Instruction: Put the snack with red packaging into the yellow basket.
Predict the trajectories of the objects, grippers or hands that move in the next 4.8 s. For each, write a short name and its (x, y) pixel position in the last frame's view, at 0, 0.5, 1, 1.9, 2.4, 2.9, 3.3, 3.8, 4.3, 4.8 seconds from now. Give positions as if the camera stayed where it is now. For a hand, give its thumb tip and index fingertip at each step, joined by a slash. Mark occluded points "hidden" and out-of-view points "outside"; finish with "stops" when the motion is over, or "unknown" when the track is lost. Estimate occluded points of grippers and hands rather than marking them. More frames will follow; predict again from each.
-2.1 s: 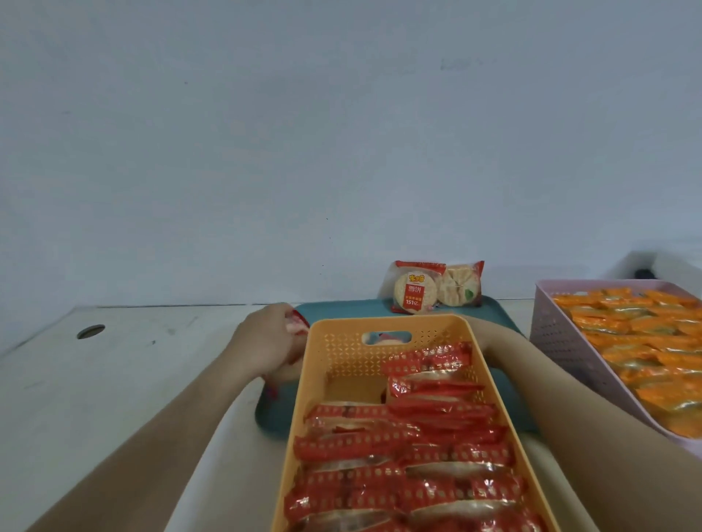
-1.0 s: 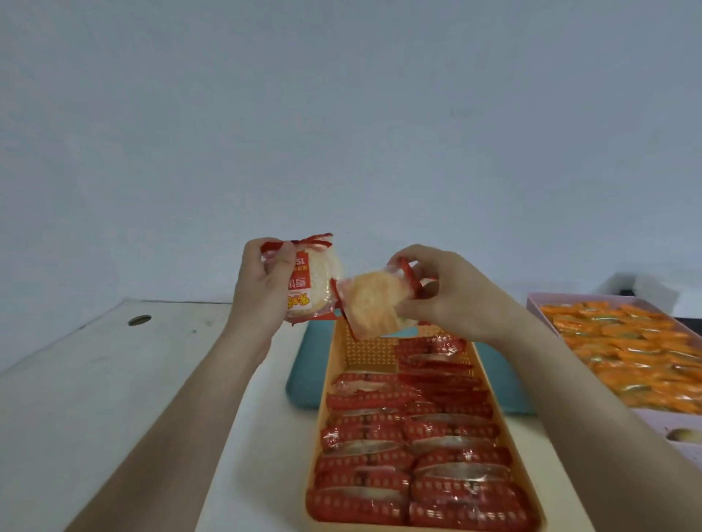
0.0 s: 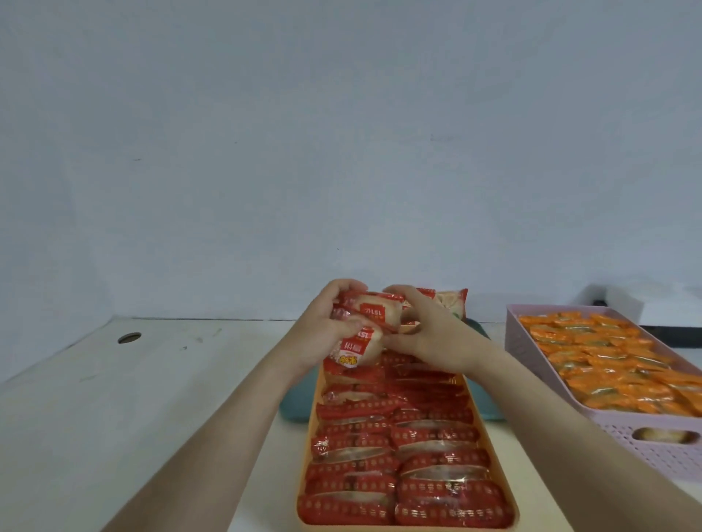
bunch of red-wrapped rice cracker packets: (363, 327) (361, 347) (363, 343) (380, 370) (354, 361) stops
red-wrapped rice cracker packet: (423, 295) (423, 295) (423, 295) (423, 295) (413, 300) (415, 295) (371, 260) (352, 307) (368, 331) (376, 329)
red-wrapped rice cracker packet with green mark: (451, 303) (451, 303) (451, 303) (451, 303) (445, 306) (446, 313) (430, 256) (405, 341) (398, 349) (398, 353)
left hand: (359, 326)/(370, 289) (343, 337)/(367, 303) (363, 351)/(361, 348) (370, 368)/(369, 359) (404, 281)/(414, 282) (410, 296)/(410, 288) (357, 256)/(368, 240) (346, 300)/(358, 283) (372, 327)/(373, 334) (381, 319)/(385, 314)
right hand: (374, 339)/(378, 292) (368, 350)/(378, 327) (378, 342)/(361, 320) (381, 372)/(362, 346) (458, 301)/(445, 280) (442, 298)/(444, 295) (438, 257)/(439, 240) (423, 334)/(405, 324) (410, 335)/(400, 334) (401, 331)/(389, 330)

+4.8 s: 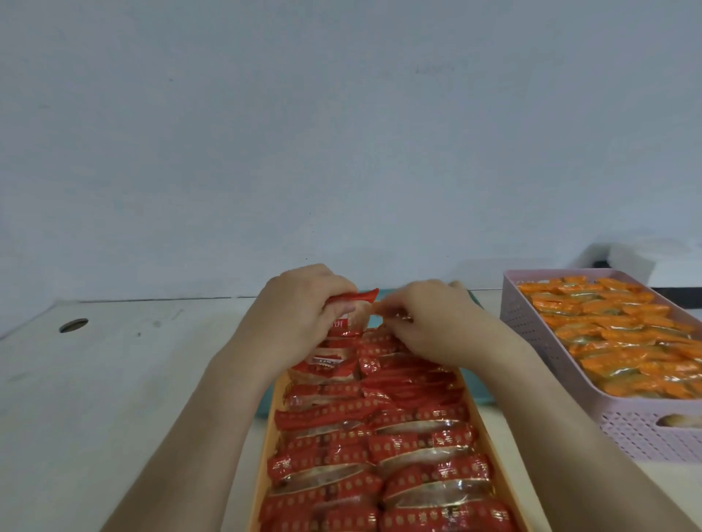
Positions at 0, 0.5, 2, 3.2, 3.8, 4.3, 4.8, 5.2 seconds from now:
red-wrapped rice cracker packet: (350, 313) (372, 309) (325, 336) (292, 289) (292, 289) (292, 289) (292, 289) hidden
yellow plastic basket: (375, 422) (375, 422) (375, 422) (374, 443) (362, 398) (326, 325) (315, 329) (301, 324)
left hand: (357, 297)/(363, 290) (335, 335)/(336, 333) (322, 301)/(335, 308) (302, 430)/(307, 367) (262, 412)/(309, 380) (256, 303)/(285, 307) (241, 314)/(266, 311) (384, 336)/(411, 327)
right hand: (383, 310)/(369, 309) (385, 302)/(368, 283) (384, 333)/(380, 339) (461, 398)/(448, 360) (442, 387)/(418, 404) (386, 311)/(359, 315) (360, 313)/(345, 324) (471, 320)/(453, 307)

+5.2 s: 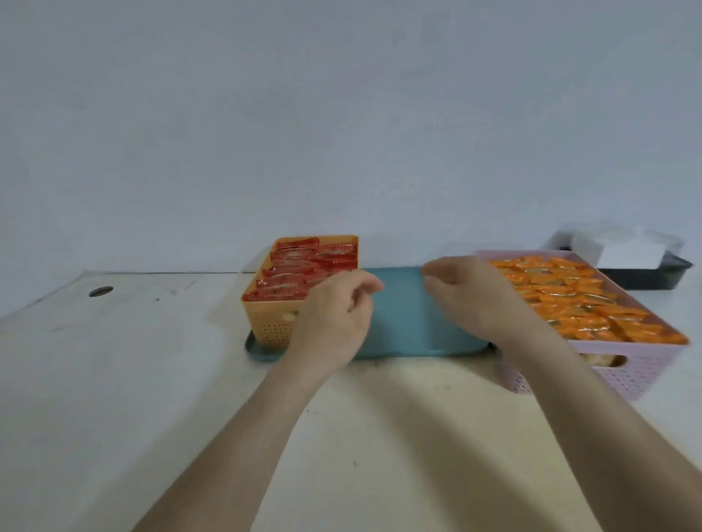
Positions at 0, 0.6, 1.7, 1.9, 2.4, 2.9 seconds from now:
purple basket of orange snacks: (576, 318) (555, 322) (439, 285) (424, 291) stops
left hand: (361, 288)/(383, 283) (564, 364)/(524, 293) (425, 307)/(407, 255) (414, 309)/(398, 266) (384, 307)/(376, 297) (359, 304)/(376, 297)
right hand: (429, 277)/(419, 270) (647, 293)/(648, 305) (516, 272)/(500, 279) (492, 283)/(477, 284) (486, 270)/(475, 281) (486, 269)/(481, 289)

